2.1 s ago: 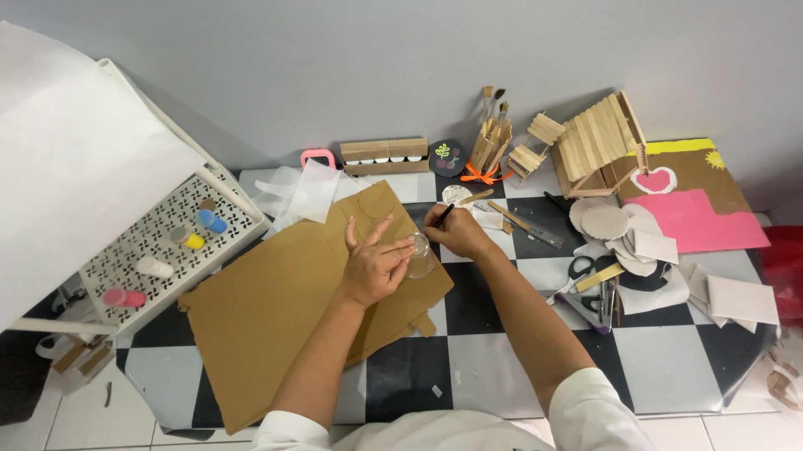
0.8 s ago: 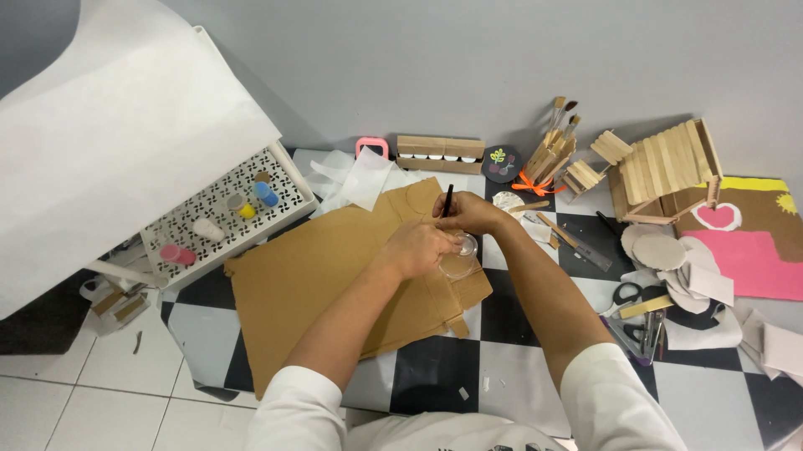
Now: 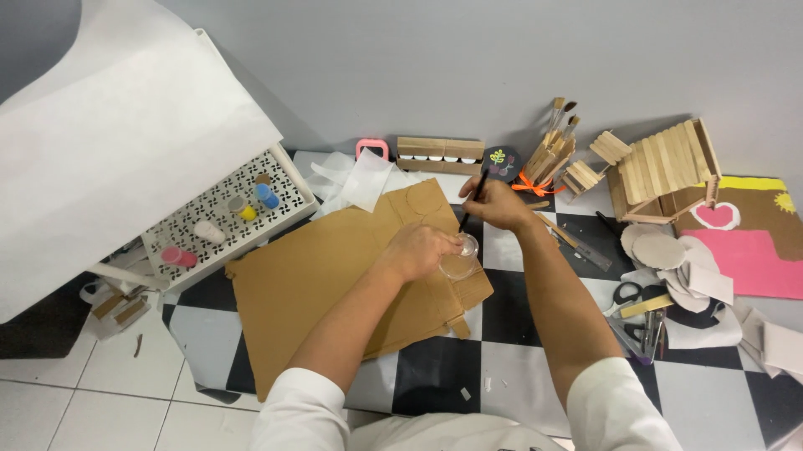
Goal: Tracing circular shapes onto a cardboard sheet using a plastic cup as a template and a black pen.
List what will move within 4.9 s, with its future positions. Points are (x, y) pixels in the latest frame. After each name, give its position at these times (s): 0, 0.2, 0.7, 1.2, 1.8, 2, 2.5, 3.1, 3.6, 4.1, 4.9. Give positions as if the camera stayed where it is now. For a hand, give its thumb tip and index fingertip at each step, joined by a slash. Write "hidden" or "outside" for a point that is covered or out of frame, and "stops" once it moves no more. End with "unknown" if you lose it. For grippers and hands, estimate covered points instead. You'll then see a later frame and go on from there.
clear plastic cup: (460, 256) (462, 257) (467, 252) (463, 253) (466, 252) (466, 253) (469, 256) (466, 263) (468, 262) (474, 258) (477, 258)
black pen: (474, 198) (533, 226) (460, 284) (443, 288) (449, 293) (453, 294) (502, 294) (501, 294) (484, 295) (472, 287) (458, 282)
left hand: (443, 245)/(463, 253) (448, 247)/(463, 252) (442, 242)/(463, 253) (445, 244)/(463, 254) (451, 247)/(465, 253) (453, 244)/(464, 253) (473, 259)/(455, 258) stops
right hand: (466, 208)/(462, 198) (515, 228)/(513, 221) (451, 281)/(448, 280) (442, 285)/(437, 287) (448, 287)/(448, 292) (453, 290)/(453, 298) (492, 288)/(486, 287) (491, 288)/(486, 284) (471, 292)/(473, 289) (455, 278)/(455, 277) (449, 275)/(453, 280)

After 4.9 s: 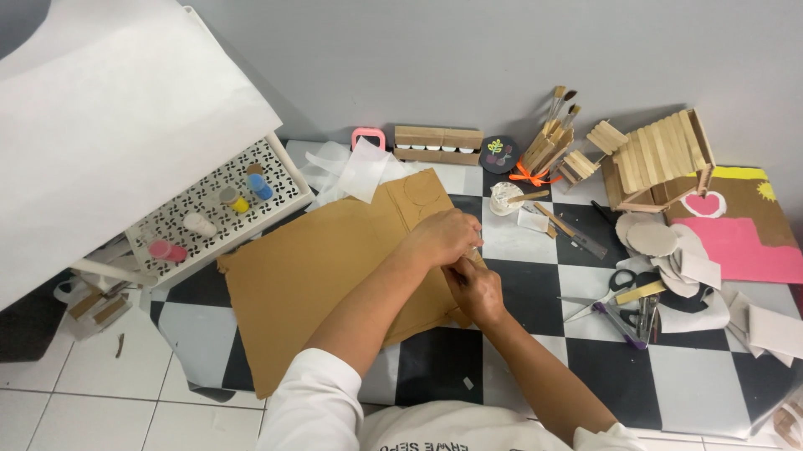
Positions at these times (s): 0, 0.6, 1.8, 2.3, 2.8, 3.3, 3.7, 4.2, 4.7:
clear plastic cup: (474, 249) (473, 251) (470, 253) (465, 255) (465, 217) (418, 226) (412, 223) (377, 225) (388, 232)
black pen: (457, 274) (463, 281) (448, 287) (491, 281) (533, 266) (501, 268) (496, 268) (505, 263) (506, 285)
brown cardboard sheet: (349, 278) (349, 278) (349, 278) (349, 278) (349, 278) (349, 278) (349, 278) (355, 280) (365, 284)
left hand: (466, 249)/(475, 249) (465, 248)/(472, 248) (464, 252)/(474, 247) (463, 251)/(471, 249) (461, 220)/(474, 205) (415, 226)/(414, 204) (412, 229)/(399, 205) (391, 237)/(359, 205) (406, 247)/(372, 215)
right hand: (447, 267)/(451, 272) (452, 274)/(450, 274) (449, 276)/(444, 281) (481, 281)/(480, 277) (523, 258)/(527, 254) (494, 276)/(486, 274) (491, 277)/(483, 276) (496, 273)/(487, 271) (504, 275)/(500, 276)

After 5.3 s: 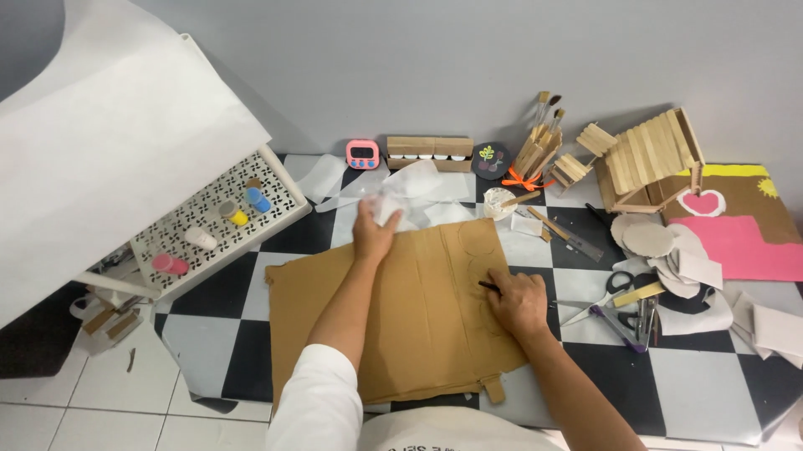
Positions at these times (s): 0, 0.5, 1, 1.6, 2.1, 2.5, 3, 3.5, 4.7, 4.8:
clear plastic cup: (383, 203) (423, 242) stops
black pen: (491, 287) (490, 288) (541, 263) (482, 246) (469, 225) (470, 232) (462, 223) (451, 213) (467, 250) (467, 250)
left hand: (401, 215)/(374, 203) (437, 261)/(410, 221) (435, 266)/(404, 216) (434, 268)/(409, 213) (432, 271)/(414, 224) stops
right hand: (492, 285)/(492, 275) (490, 286)/(490, 276) (524, 249)/(520, 242) (471, 238)/(471, 236) (454, 230)/(457, 217) (456, 235)/(457, 224) (447, 227)/(447, 220) (433, 222)/(431, 213) (454, 251)/(451, 244) (453, 253)/(450, 246)

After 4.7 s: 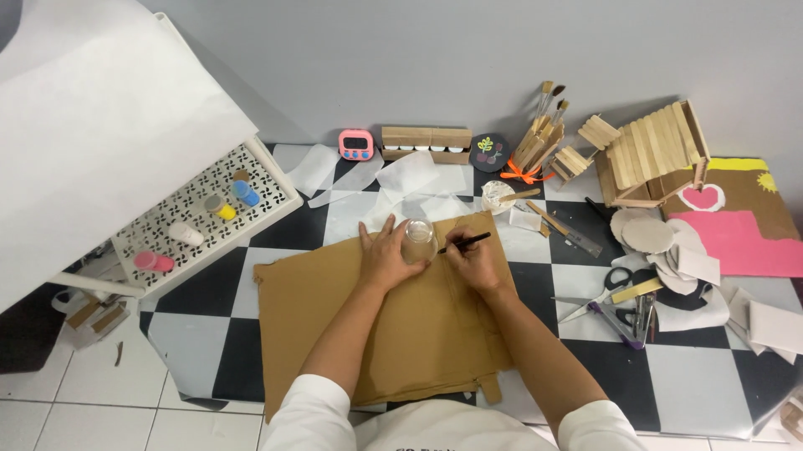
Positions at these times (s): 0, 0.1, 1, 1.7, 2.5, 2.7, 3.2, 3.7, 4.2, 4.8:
black pen: (464, 243) (464, 243) (451, 256) (449, 268) (444, 268) (444, 269) (449, 270) (431, 269) (431, 269) (464, 191)
left hand: (429, 265)/(411, 222) (429, 264)/(410, 222) (422, 267)/(410, 225) (419, 267)/(410, 225) (409, 262)/(415, 223) (402, 254)/(424, 235) (400, 237)/(420, 237) stops
right hand: (451, 245)/(448, 237) (449, 246)/(447, 239) (436, 259)/(433, 254) (451, 261)/(443, 266) (445, 258)/(441, 263) (442, 259)/(442, 263) (432, 273)/(426, 265) (417, 273)/(412, 268) (419, 273)/(413, 268) (452, 200)/(459, 180)

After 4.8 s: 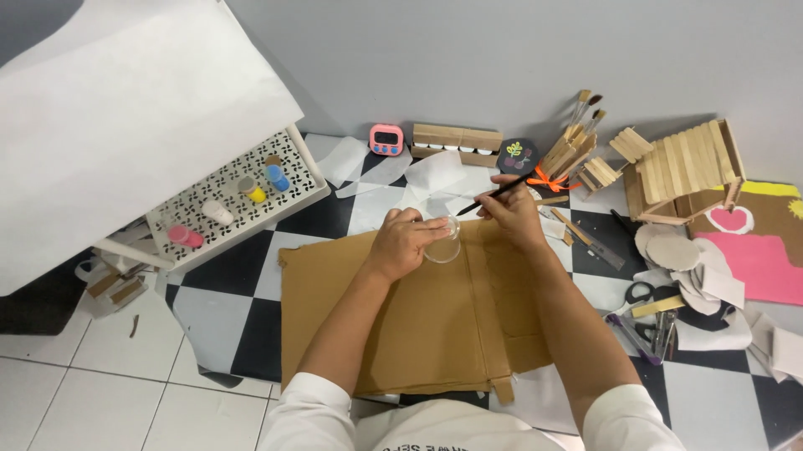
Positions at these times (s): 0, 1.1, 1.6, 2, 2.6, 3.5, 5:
black pen: (496, 193) (439, 192) (462, 194) (489, 276) (431, 287) (447, 286) (405, 277)
right hand: (483, 200)/(491, 182) (431, 207)/(428, 198) (452, 206)/(452, 197) (472, 263)/(473, 264) (430, 276)/(423, 278) (444, 281)/(440, 281) (418, 269)/(411, 268)

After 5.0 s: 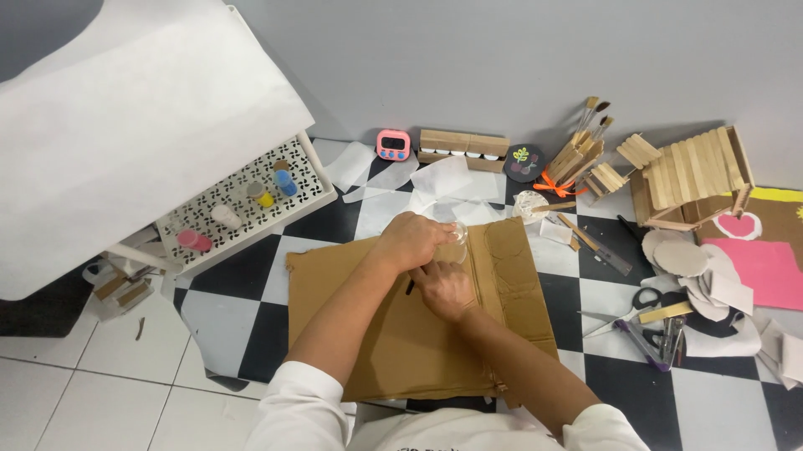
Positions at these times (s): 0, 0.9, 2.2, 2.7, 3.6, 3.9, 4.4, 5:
clear plastic cup: (453, 243) (454, 247) (442, 251) stops
black pen: (413, 282) (507, 272) (478, 259) (478, 259) (477, 261) (477, 260) (512, 260) (503, 247)
left hand: (431, 240)/(452, 243) (441, 243)/(450, 246) (443, 276)/(428, 233) (440, 275)/(413, 228) stops
right hand: (425, 274)/(419, 273) (495, 267)/(495, 263) (463, 274)/(462, 257) (464, 276)/(460, 260) (461, 281)/(460, 263) (462, 279)/(461, 262) (499, 252)/(492, 247) (487, 244)/(491, 241)

